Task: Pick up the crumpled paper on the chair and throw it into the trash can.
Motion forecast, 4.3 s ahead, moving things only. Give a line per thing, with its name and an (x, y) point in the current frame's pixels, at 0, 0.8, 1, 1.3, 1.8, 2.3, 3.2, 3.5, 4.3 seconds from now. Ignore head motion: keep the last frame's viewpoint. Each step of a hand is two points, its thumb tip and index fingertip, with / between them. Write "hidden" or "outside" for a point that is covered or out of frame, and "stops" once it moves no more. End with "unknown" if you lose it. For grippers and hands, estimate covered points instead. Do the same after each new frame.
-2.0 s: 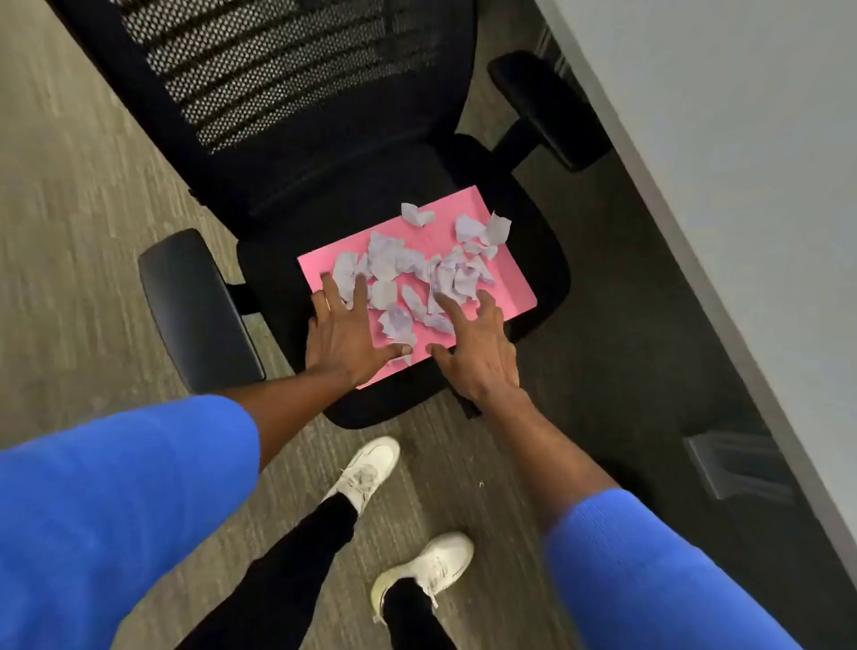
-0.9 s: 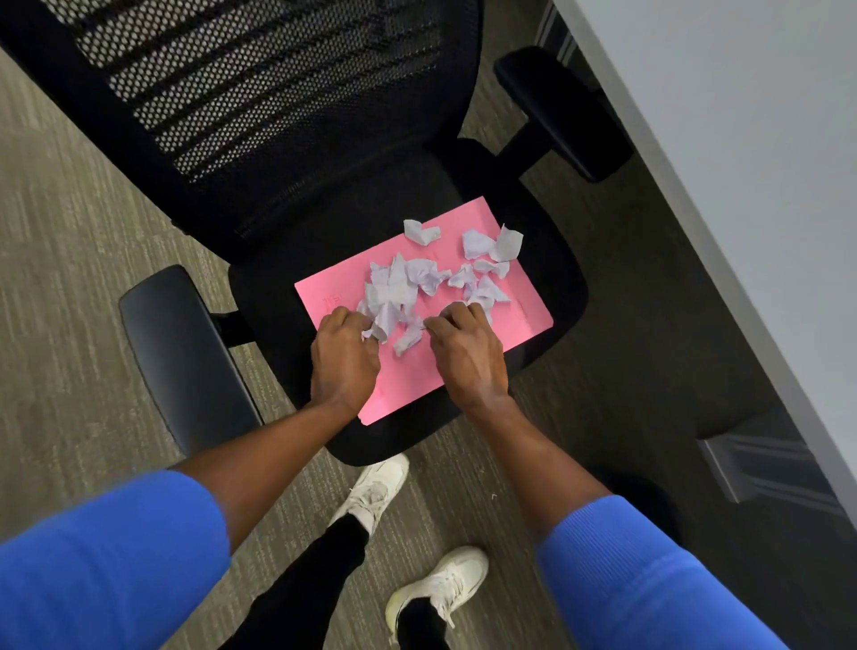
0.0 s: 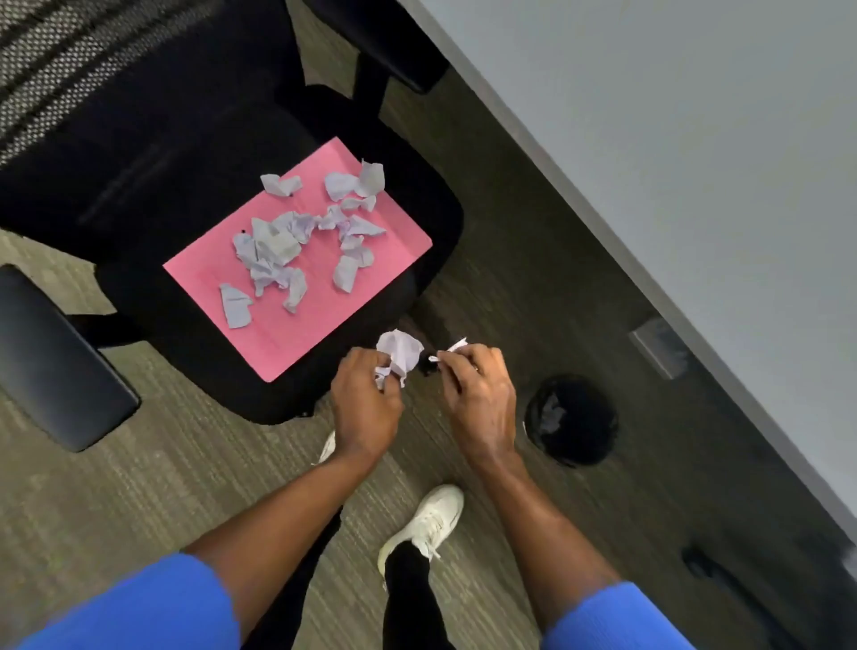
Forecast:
crumpled white paper scraps: (398, 354) (568, 416) (577, 420) (577, 419) hidden hidden hidden hidden hidden
crumpled white paper scraps: (453, 348) (596, 432) (601, 428) hidden hidden hidden hidden hidden hidden
crumpled white paper scraps: (270, 253) (270, 253) (270, 253) (270, 253) (270, 253) (270, 253) (285, 255) (297, 263) (365, 303)
crumpled white paper scraps: (355, 248) (355, 248) (355, 248) (355, 248) (355, 248) (355, 248) (347, 246) (343, 262) (424, 307)
left hand: (389, 379)/(390, 368) (558, 425)/(555, 420) (580, 415)/(571, 427) (590, 428)/(575, 415) (555, 427)/(544, 434) (405, 336)/(397, 340) (303, 282)/(285, 252) (279, 292)/(287, 275) (349, 325)/(353, 317)
right hand: (445, 364)/(445, 353) (595, 434)/(592, 426) (599, 423)/(598, 418) (607, 430)/(605, 420) (577, 409)/(568, 400) (437, 319)/(450, 288) (343, 272)/(336, 247) (352, 269)/(349, 263) (424, 322)/(424, 311)

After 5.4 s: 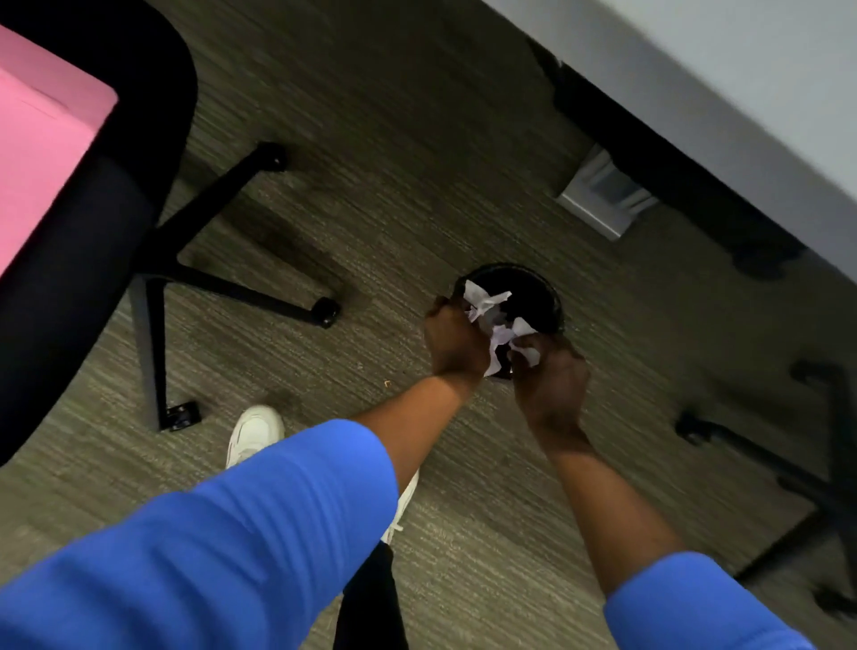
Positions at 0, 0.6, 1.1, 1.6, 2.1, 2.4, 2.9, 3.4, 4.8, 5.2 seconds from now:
crumpled white paper scraps: (516, 338) (525, 314) hidden hidden hidden hidden hidden hidden hidden hidden
crumpled white paper scraps: outside outside outside outside outside outside outside outside (473, 327) (484, 324)
crumpled white paper scraps: outside outside outside outside outside outside outside (95, 147) (527, 345) (532, 335)
left hand: (480, 319)/(467, 313) (512, 317)/(496, 318) (488, 336)/(484, 336) (310, 324)/(307, 334) outside outside outside outside (489, 334)/(478, 338) (500, 329)/(487, 336)
right hand: (519, 353)/(516, 347) (536, 342)/(533, 324) (508, 341)/(513, 336) (374, 296)/(365, 256) outside outside outside (16, 132)/(12, 110) (531, 345)/(531, 346) (538, 336)/(538, 336)

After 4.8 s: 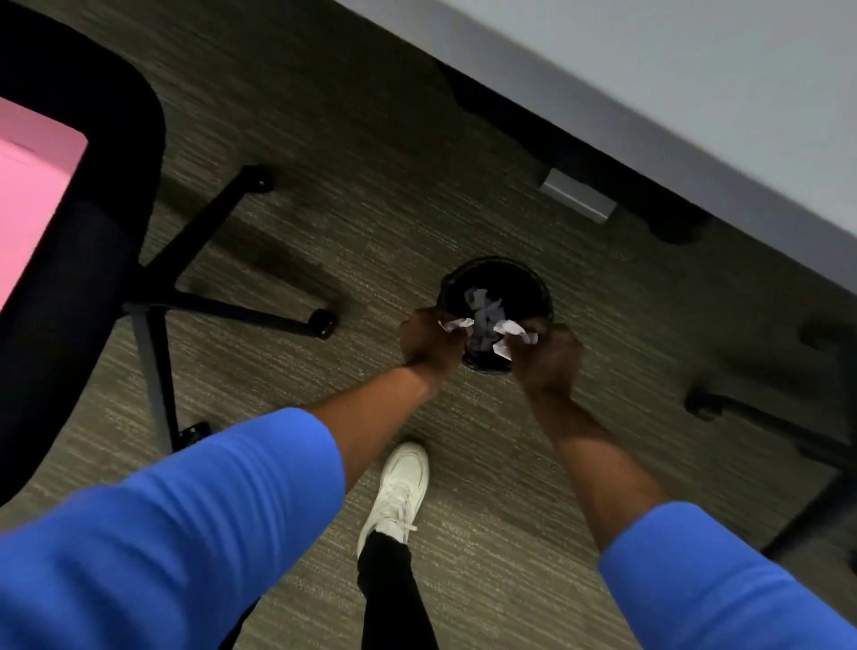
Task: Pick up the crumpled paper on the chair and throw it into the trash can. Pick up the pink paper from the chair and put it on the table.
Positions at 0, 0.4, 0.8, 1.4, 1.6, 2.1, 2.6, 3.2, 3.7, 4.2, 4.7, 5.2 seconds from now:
crumpled white paper scraps: (457, 324) (470, 320) (487, 312) hidden hidden hidden hidden hidden hidden hidden hidden hidden
crumpled white paper scraps: (513, 336) (519, 326) (518, 317) hidden hidden hidden hidden hidden hidden hidden hidden hidden
pink paper folder: (29, 181) (29, 181) (29, 181) (29, 181) (29, 181) (29, 181) (29, 181) outside outside outside hidden hidden
left hand: (471, 330)/(461, 334) (484, 323)/(472, 332) (493, 332)/(479, 311) (438, 356)/(437, 369) (374, 360)/(378, 361) (62, 267)/(82, 271) outside outside outside outside unknown
right hand: (513, 336)/(513, 337) (522, 327)/(522, 327) (525, 324)/(526, 313) (492, 338)/(493, 329) (455, 340)/(449, 330) (234, 307)/(225, 295) outside outside/(14, 312) (53, 398)/(31, 327) outside unknown

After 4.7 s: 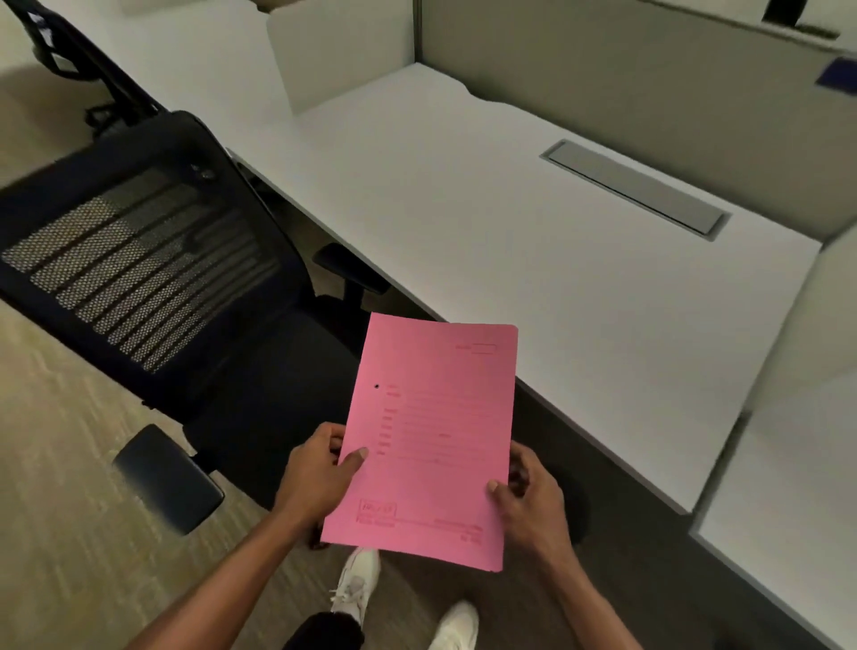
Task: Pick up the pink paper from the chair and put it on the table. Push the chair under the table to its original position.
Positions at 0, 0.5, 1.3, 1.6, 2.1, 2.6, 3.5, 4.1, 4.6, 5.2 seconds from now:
pink paper folder: (428, 437) (464, 397) (458, 284) (458, 259) (472, 233) (491, 197) (502, 160) (505, 154) (504, 140) (504, 140)
left hand: (364, 447)/(354, 432) (398, 408)/(386, 395) (400, 258)/(392, 252) (404, 232)/(395, 228) (436, 199)/(427, 199) (470, 162)/(456, 158) (494, 146)/(477, 123) (493, 134)/(479, 122) (454, 174)/(443, 183) (380, 263)/(371, 271)
right hand: (490, 480)/(501, 441) (533, 442)/(547, 407) (501, 289)/(514, 270) (500, 262)/(513, 243) (515, 231)/(522, 210) (524, 195)/(531, 181) (522, 158)/(532, 153) (526, 156)/(536, 153) (513, 201)/(516, 191) (482, 279)/(486, 269)

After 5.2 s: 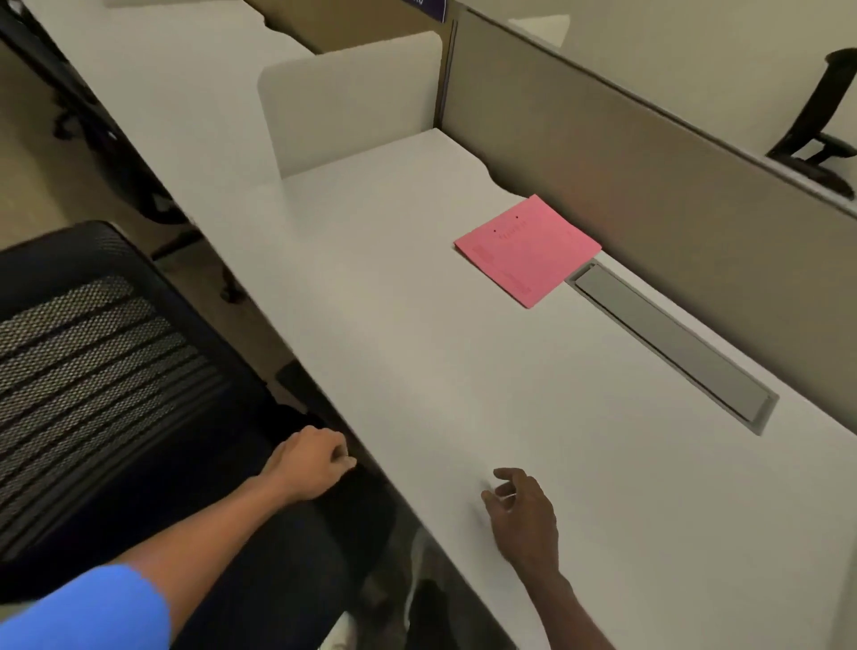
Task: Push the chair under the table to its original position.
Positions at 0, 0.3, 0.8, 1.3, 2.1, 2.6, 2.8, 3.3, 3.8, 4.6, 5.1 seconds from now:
black mesh office chair: (181, 476) (181, 476) (181, 476) (181, 476) (235, 445) (240, 437) (230, 447) (209, 465) (177, 516) (213, 556) (228, 572)
left hand: (354, 457)/(341, 466) (326, 555)/(314, 560) outside outside outside outside outside outside unknown
right hand: (486, 492)/(493, 475) (454, 583)/(460, 561) outside outside outside outside outside outside outside outside outside

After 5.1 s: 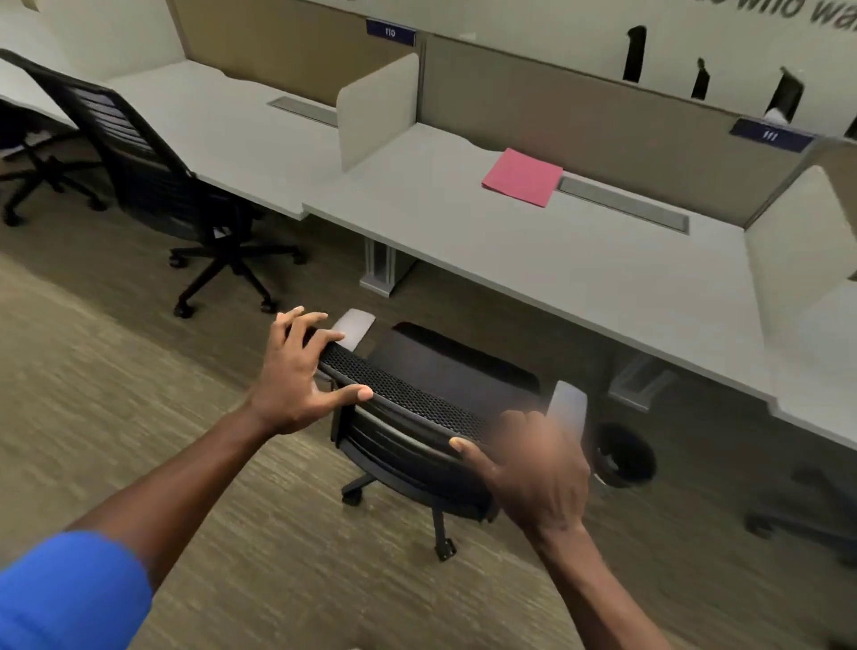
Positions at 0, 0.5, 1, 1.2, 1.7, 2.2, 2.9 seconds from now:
black mesh office chair: (428, 429) (449, 391) (488, 337) (498, 323) (507, 290) (513, 274) (515, 277)
left hand: (366, 388)/(341, 338) (406, 352)/(376, 311) (452, 306)/(421, 273) (468, 287)/(437, 257) (487, 256)/(456, 231) (490, 246)/(464, 228) (490, 242)/(464, 222)
right hand: (462, 437)/(510, 433) (495, 391)/(536, 389) (533, 334)/(565, 334) (544, 314)/(575, 314) (559, 278)/(584, 283) (578, 253)/(600, 269) (572, 261)/(592, 276)

